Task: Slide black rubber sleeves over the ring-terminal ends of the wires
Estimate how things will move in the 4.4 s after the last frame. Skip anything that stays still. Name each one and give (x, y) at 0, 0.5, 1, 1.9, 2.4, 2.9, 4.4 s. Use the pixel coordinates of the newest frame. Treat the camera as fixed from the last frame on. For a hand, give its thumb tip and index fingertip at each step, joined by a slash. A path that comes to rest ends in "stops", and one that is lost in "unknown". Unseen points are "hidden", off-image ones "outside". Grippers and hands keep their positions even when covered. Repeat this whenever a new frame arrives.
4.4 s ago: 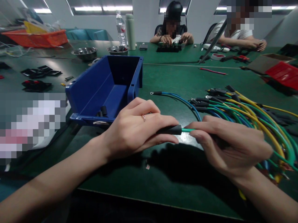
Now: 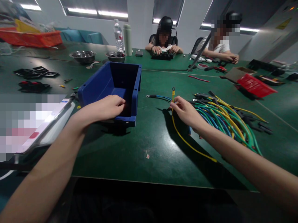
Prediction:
yellow-green wire with ring terminal: (183, 140) (201, 143) (194, 151) (195, 154) (196, 156) (196, 153) (199, 139)
black rubber sleeve: hidden hidden (130, 95) (155, 122) (160, 128) (168, 120) (214, 91)
left hand: (127, 108)/(124, 115) (129, 93)/(121, 105) (142, 100)/(135, 101) (166, 129)/(148, 124) (171, 138)/(155, 125) (157, 125)/(157, 121) (124, 109)/(126, 107)
right hand: (170, 103)/(173, 107) (178, 108)/(177, 109) (176, 114)/(176, 122) (174, 125)/(177, 128) (171, 127)/(174, 132) (180, 121)/(179, 126) (200, 98)/(209, 102)

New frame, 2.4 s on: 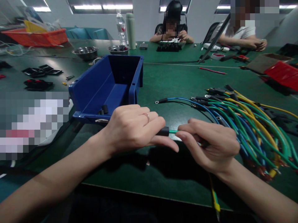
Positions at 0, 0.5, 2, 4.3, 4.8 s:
yellow-green wire with ring terminal: (210, 176) (210, 170) (214, 148) (221, 138) (199, 136)
black rubber sleeve: (161, 131) (171, 122) (240, 83) hidden hidden
left hand: (175, 145)/(155, 128) (157, 128)/(158, 123) (122, 107)/(126, 104) (121, 100)/(126, 95) (120, 76)/(126, 63)
right hand: (175, 132)/(179, 137) (188, 123)/(187, 130) (218, 94)/(231, 99) (284, 90)/(262, 100) (174, 101)/(179, 105)

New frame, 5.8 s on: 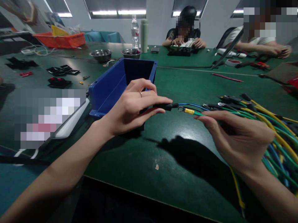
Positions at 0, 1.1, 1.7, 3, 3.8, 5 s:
yellow-green wire with ring terminal: (232, 172) (236, 183) (244, 192) (253, 202) (262, 196) (250, 143)
black rubber sleeve: (163, 107) (169, 114) (173, 118) (184, 123) (204, 112) hidden
left hand: (163, 112)/(171, 103) (168, 119)/(170, 109) (173, 124)/(175, 113) (136, 93)/(129, 95) (131, 116)/(126, 122) unknown
right hand: (199, 117)/(197, 119) (189, 121)/(192, 123) (188, 123)/(191, 126) (185, 127)/(187, 118) (203, 118)/(209, 103) outside

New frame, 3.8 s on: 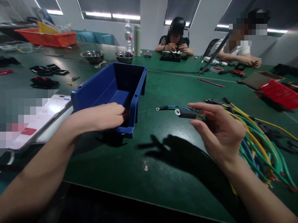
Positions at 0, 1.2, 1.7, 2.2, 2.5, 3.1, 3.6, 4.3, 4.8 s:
yellow-green wire with ring terminal: (232, 187) (244, 146) (227, 150) (249, 171) (183, 118) (205, 126) (185, 123) (174, 129) (172, 134)
black rubber sleeve: hidden hidden hidden (126, 96) (125, 88) (149, 111) (156, 120) (159, 127) (162, 132)
right hand: (187, 119)/(191, 106) outside (244, 126)/(252, 134) (219, 106)/(209, 101) (189, 115)/(186, 125) (207, 127)/(194, 129) (190, 126)/(186, 128) (180, 133)/(179, 131) (174, 136)/(173, 135)

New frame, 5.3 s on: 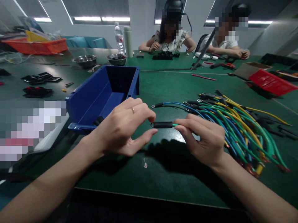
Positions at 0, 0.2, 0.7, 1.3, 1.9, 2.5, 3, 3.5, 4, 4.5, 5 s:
yellow-green wire with ring terminal: (175, 125) (177, 125) (233, 187) (232, 185) (225, 152) (220, 134) (222, 140) (222, 140) (229, 148) (206, 170) (206, 163)
black rubber sleeve: (163, 125) (165, 125) (177, 114) (181, 111) (245, 87) hidden hidden hidden hidden hidden hidden
black rubber sleeve: hidden hidden hidden hidden hidden hidden hidden hidden (120, 95) (125, 90) (147, 114)
left hand: (154, 130)/(152, 125) (157, 130)/(155, 125) (116, 99)/(111, 98) (113, 122)/(109, 130) (123, 115)/(120, 123) (122, 116)/(119, 125) (122, 116)/(119, 125) (121, 110)/(122, 114) (119, 91)/(124, 94) (132, 95)/(136, 89) (158, 122)/(160, 109)
right hand: (175, 127)/(174, 126) (176, 126)/(174, 125) (187, 118)/(183, 122) (192, 113)/(185, 119) (226, 94)/(232, 108) outside/(287, 86) unknown

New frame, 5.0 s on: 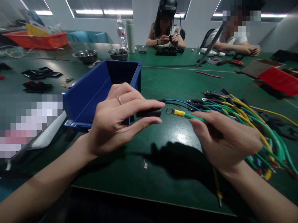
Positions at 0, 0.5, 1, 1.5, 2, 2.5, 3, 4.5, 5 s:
yellow-green wire with ring terminal: (215, 172) (218, 176) (217, 174) (217, 176) (217, 179) (216, 176) (216, 177) (215, 137) (209, 127)
black rubber sleeve: (149, 113) (153, 118) (152, 120) (157, 125) (159, 127) (166, 125) (170, 128) (282, 75) (256, 75)
left hand: (160, 122)/(163, 107) (163, 125)/(167, 111) (163, 127)/(168, 112) (166, 130)/(171, 118) (170, 147)/(176, 112) (148, 128)/(150, 126) (153, 131)/(156, 127) unknown
right hand: (189, 116)/(188, 119) (188, 121)/(188, 124) (189, 121)/(188, 124) (186, 126)/(184, 128) (180, 129)/(181, 127) (183, 127)/(183, 127) (185, 129)/(182, 127) (247, 76)/(251, 91) (243, 82)/(235, 88)

